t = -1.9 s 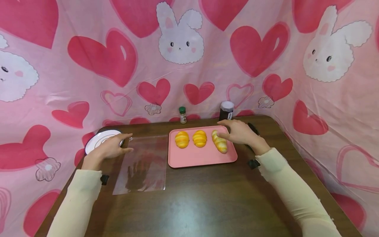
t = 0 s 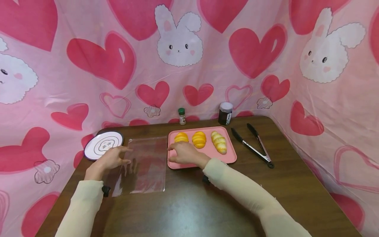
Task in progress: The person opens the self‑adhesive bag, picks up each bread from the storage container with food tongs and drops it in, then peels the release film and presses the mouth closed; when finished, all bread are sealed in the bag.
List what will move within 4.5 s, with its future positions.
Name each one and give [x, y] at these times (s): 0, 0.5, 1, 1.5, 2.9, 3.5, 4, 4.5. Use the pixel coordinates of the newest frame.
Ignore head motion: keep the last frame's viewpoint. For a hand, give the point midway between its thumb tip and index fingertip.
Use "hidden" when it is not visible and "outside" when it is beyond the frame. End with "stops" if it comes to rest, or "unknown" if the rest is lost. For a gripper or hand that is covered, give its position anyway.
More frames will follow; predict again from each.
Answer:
clear plastic bag: [143, 165] [143, 165] [143, 165] [143, 166] [140, 165] [144, 162] [151, 161] [156, 162]
left hand: [130, 157] [131, 160] [130, 165] [130, 165] [126, 158] [127, 151] [137, 149] [142, 151]
right hand: [167, 156] [162, 163] [164, 168] [162, 169] [167, 157] [177, 147] [177, 145] [175, 149]

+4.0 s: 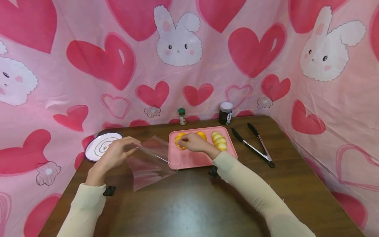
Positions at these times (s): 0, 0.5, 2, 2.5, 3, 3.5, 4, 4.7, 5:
clear plastic bag: [152, 162] [157, 163] [157, 168] [158, 163] [155, 164] [153, 161] [152, 157] [151, 155] [150, 153]
left hand: [137, 149] [142, 152] [167, 150] [161, 150] [161, 151] [160, 150] [162, 150] stops
right hand: [177, 145] [175, 150] [169, 147] [171, 146] [172, 146] [174, 145] [174, 145] [174, 146] [178, 144]

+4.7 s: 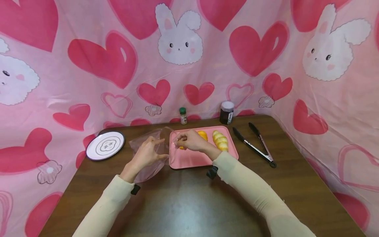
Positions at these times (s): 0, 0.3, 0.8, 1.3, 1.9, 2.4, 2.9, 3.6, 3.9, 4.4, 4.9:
black-tipped metal tongs: [257, 144] [257, 144] [257, 144] [257, 144] [257, 144] [257, 144] [255, 143] [256, 139] [255, 137] [253, 135] [243, 132]
right hand: [174, 145] [179, 143] [200, 138] [224, 135] [251, 136] [259, 142] [263, 148] [261, 142] [262, 141] [259, 136] [247, 134]

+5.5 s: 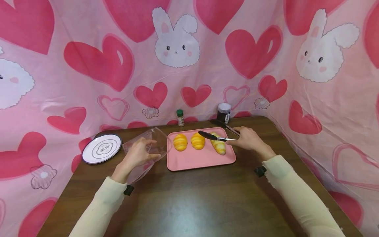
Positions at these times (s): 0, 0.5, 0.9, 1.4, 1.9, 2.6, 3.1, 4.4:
black-tipped metal tongs: [228, 136] [220, 136] [212, 138] [203, 141] [201, 141] [202, 141] [203, 138] [203, 144]
right hand: [230, 136] [223, 136] [214, 138] [203, 142] [201, 144] [203, 142] [205, 138] [204, 145]

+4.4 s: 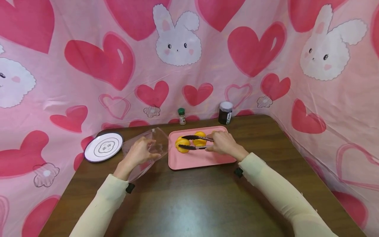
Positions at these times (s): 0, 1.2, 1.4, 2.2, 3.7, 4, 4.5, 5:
black-tipped metal tongs: [204, 144] [202, 133] [198, 134] [191, 143] [189, 143] [189, 144] [190, 145] [190, 148]
small golden croissant: [182, 145] [175, 132] [171, 134] [164, 146] [166, 147] [166, 147] [168, 148] [170, 153]
right hand: [206, 144] [207, 136] [203, 137] [198, 144] [194, 145] [193, 146] [194, 147] [194, 150]

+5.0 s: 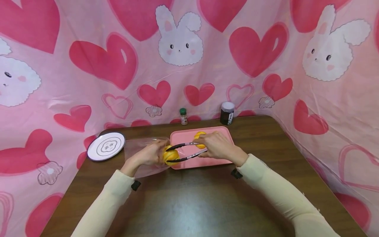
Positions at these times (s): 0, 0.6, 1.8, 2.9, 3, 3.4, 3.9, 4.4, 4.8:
clear plastic bag: [146, 156] [148, 162] [148, 161] [151, 153] [151, 153] [153, 160] [154, 159] [155, 155] [153, 148]
black-tipped metal tongs: [191, 150] [195, 154] [195, 159] [192, 153] [192, 153] [194, 158] [193, 156] [192, 154] [191, 152]
left hand: [164, 154] [165, 156] [164, 158] [171, 156] [170, 156] [168, 156] [169, 156] [172, 155] [173, 151]
right hand: [195, 152] [200, 155] [199, 160] [197, 155] [197, 155] [198, 159] [198, 159] [196, 155] [193, 154]

